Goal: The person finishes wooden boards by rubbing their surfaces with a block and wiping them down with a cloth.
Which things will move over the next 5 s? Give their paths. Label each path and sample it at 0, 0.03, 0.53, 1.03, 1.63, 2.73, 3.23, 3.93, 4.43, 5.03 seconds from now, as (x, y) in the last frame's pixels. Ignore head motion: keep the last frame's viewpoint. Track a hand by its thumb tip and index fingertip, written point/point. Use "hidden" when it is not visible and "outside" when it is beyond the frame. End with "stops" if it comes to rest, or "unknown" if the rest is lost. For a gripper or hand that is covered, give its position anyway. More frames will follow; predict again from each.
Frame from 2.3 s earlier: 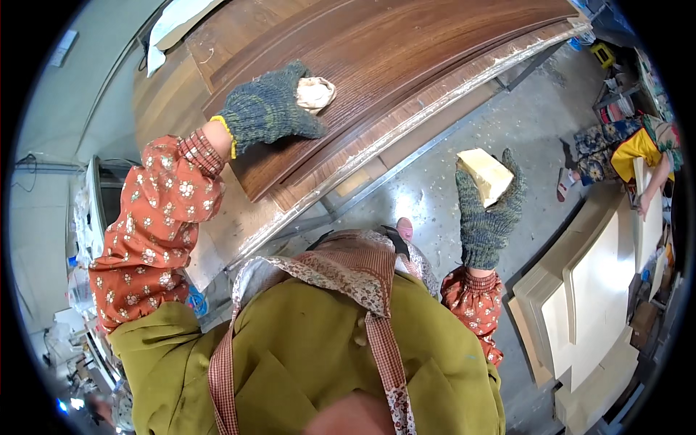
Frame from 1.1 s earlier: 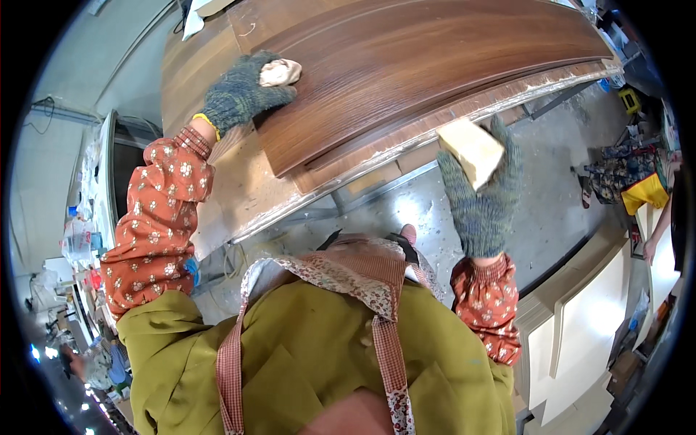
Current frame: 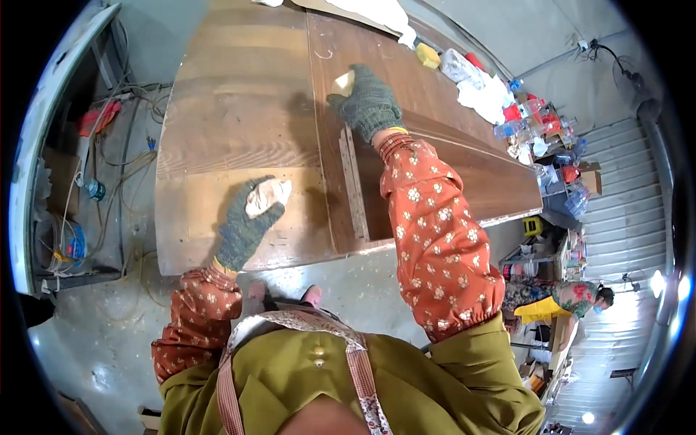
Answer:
crumpled beige cloth: (268, 197) (271, 194) (271, 185) (313, 154) (344, 161) (379, 132) (497, 192) (477, 211) (483, 216) (448, 236)
pale yellow sanding block: (344, 83) (350, 81) (391, 225) (341, 249) (490, 205) (514, 212) (537, 194) (530, 185) stops
long brown wooden board: (468, 179) (468, 179) (468, 179) (468, 179) (475, 197) (460, 185) (515, 188) (491, 188) (491, 191) (486, 192)
left hand: (276, 204)/(267, 178) (278, 205)/(270, 179) (282, 198)/(277, 179) (311, 161)/(311, 141) (350, 168)/(343, 147) (388, 138)/(371, 120) (495, 196)/(499, 184) (478, 209)/(473, 206) (484, 215)/(480, 210) (457, 223)/(441, 218)
right hand: (328, 109)/(347, 77) (330, 105)/(350, 77) (374, 233)/(411, 191) (361, 276)/(397, 228) (496, 210)/(513, 205) (524, 212)/(535, 208) (540, 194)/(549, 194) (541, 187)/(540, 182) stops

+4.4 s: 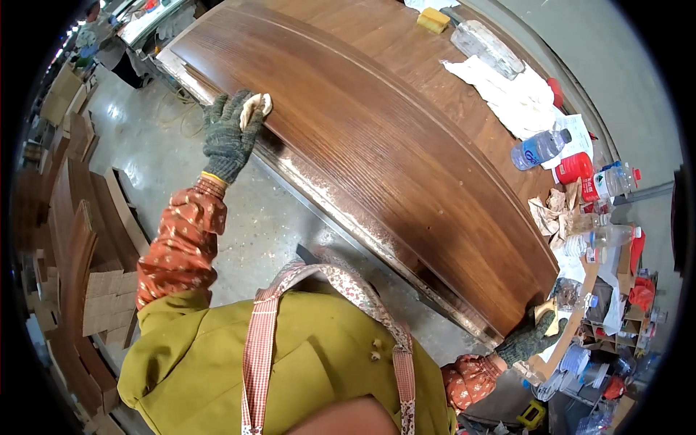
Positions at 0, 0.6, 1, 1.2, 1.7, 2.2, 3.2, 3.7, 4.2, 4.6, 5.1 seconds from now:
crumpled beige cloth: (256, 108) (210, 94) (325, 92) (348, 110) (312, 124) (304, 137) (330, 134) (403, 135) (448, 113) (302, 103) (305, 152)
pale yellow sanding block: (547, 316) (550, 313) (569, 241) (568, 246) (565, 258) stops
long brown wooden board: (375, 158) (401, 190) stops
small clear bottle of yellowish liquid: (583, 223) (583, 223) (583, 223) (583, 223) (583, 223) (587, 213) (529, 174) (471, 128) (466, 136) (493, 107) (493, 123)
left hand: (269, 118)/(265, 104) (214, 78)/(217, 73) (302, 58)/(325, 54) (325, 76)/(354, 74) (305, 94)/(314, 85) (287, 105)/(300, 97) (302, 104)/(322, 94) (384, 99)/(395, 98) (446, 139)/(453, 96) (304, 125)/(303, 82) (290, 175)/(314, 141)
right hand: (551, 313)/(561, 314) (555, 307)/(570, 312) (558, 238)/(590, 228) (531, 202)/(549, 192) (595, 219)/(605, 225) (599, 209)/(607, 206) (514, 177)/(519, 164) (473, 156)/(473, 99) (472, 149)/(461, 115) (486, 102)/(497, 76) (495, 116)/(508, 102)

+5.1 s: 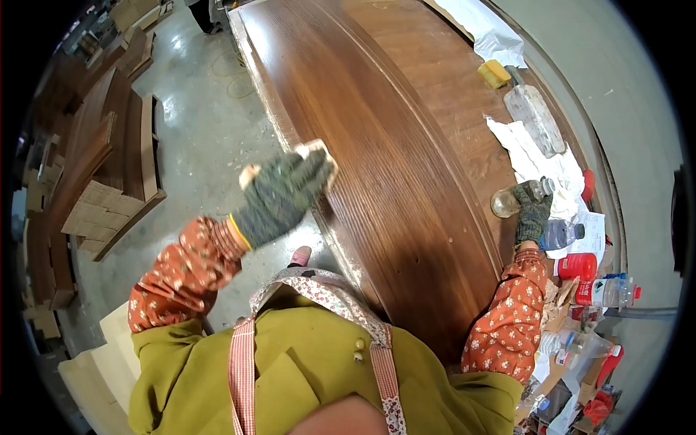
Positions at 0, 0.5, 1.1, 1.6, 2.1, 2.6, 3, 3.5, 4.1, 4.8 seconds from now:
crumpled beige cloth: (315, 159) (346, 200) (257, 26) (273, 46) (271, 54) (384, 252) (475, 301) (380, 191) (359, 212) (411, 271)
long brown wooden board: (375, 179) (375, 179) (329, 82) (325, 88) (348, 107) (332, 81) (312, 73) (431, 216) (423, 218) (423, 217)
left hand: (294, 174)/(328, 152) (336, 229)/(366, 205) (244, 36)/(261, 23) (256, 63)/(277, 43) (268, 73)/(282, 55) (398, 248)/(438, 241) (402, 189)/(437, 175) (359, 110)/(379, 99) (353, 105)/(371, 95) (348, 103)/(364, 95)
right hand: (521, 192)/(539, 183) (519, 207)/(533, 197) (483, 241)/(501, 229) (490, 249)/(503, 240) (485, 231)/(498, 226) (482, 247)/(501, 224) (482, 300)/(509, 299) (376, 209)/(393, 201) (357, 225)/(378, 213) (414, 294)/(437, 294)

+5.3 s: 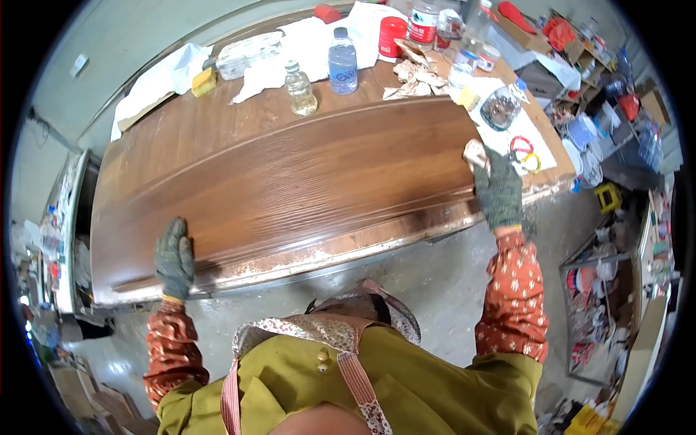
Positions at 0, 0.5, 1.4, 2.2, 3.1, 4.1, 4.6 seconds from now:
crumpled beige cloth: (475, 154) (393, 148) (272, 381) (143, 253) (160, 191) (392, 189) (458, 119)
long brown wooden board: (299, 185) (262, 221) (188, 309) (171, 309) (175, 237) (251, 226) (292, 203)
left hand: (182, 240)/(177, 224) (211, 248)/(185, 255) (228, 431)/(224, 414) outside (105, 404)/(106, 405) (98, 290)/(98, 287) (100, 256)/(91, 249)
right hand: (477, 168)/(486, 149) (399, 168)/(391, 139) (294, 390)/(268, 397) (147, 259)/(145, 251) (183, 203)/(155, 197) (393, 196)/(412, 188) (451, 128)/(457, 116)

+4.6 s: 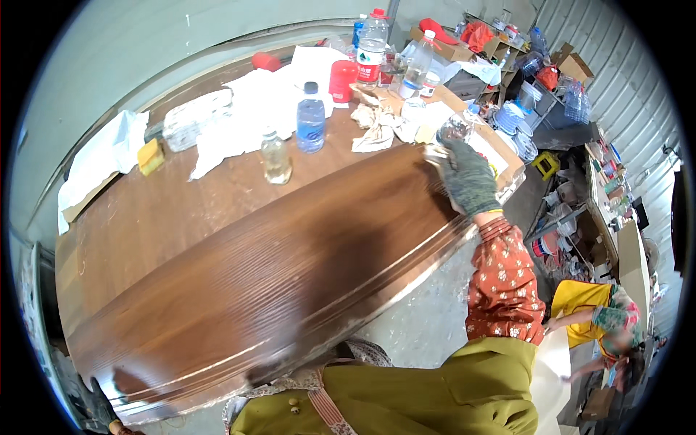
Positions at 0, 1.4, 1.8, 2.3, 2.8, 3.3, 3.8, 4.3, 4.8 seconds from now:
crumpled beige cloth: (437, 157) (105, 379) outside outside outside outside outside outside (117, 430)
pale yellow sanding block: (425, 134) (195, 349) (116, 400) (85, 391) (85, 388) (90, 394) (90, 392) (99, 396) (154, 375)
long brown wooden board: (277, 272) (127, 319) stops
left hand: (92, 379)/(79, 373) (122, 395)/(113, 395) outside outside outside outside outside outside outside
right hand: (433, 167)/(434, 154) (236, 323)/(193, 300) (129, 379)/(108, 382) (90, 385)/(81, 391) (91, 386)/(82, 388) (97, 390)/(89, 391) (96, 394)/(86, 390) (105, 393)/(93, 391) (191, 360)/(159, 346)

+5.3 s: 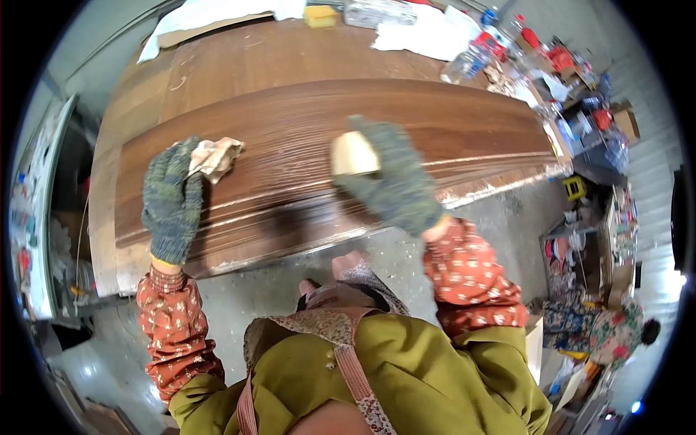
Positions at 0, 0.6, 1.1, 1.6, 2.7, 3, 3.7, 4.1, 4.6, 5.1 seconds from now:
crumpled beige cloth: (215, 158) (245, 146) (300, 125) (295, 127) (360, 118) (366, 124) (370, 123) (475, 129) (485, 134) (489, 127)
pale yellow sanding block: (355, 154) (471, 142) (484, 142) (480, 146) (522, 146) (561, 152) (558, 150) (549, 151) (539, 128) (529, 112)
long brown wooden board: (310, 141) (346, 146) (353, 146) (359, 142) (397, 134) (410, 135) (413, 135) (435, 131) (438, 138) (416, 152)
left hand: (194, 176)/(192, 148) (240, 172)/(247, 143) (291, 149)/(302, 121) (282, 150)/(296, 125) (355, 141)/(357, 118) (361, 146)/(363, 124) (366, 147)/(372, 126) (469, 148)/(478, 131) (485, 154)/(489, 139) (491, 151)/(495, 133)
right hand: (350, 174)/(361, 122) (462, 149)/(481, 123) (490, 136)/(479, 127) (478, 146)/(487, 135) (519, 147)/(527, 131) (554, 148)/(563, 144) (551, 149)/(560, 142) (545, 156)/(551, 141) (536, 131)/(536, 114) (531, 115)/(529, 99)

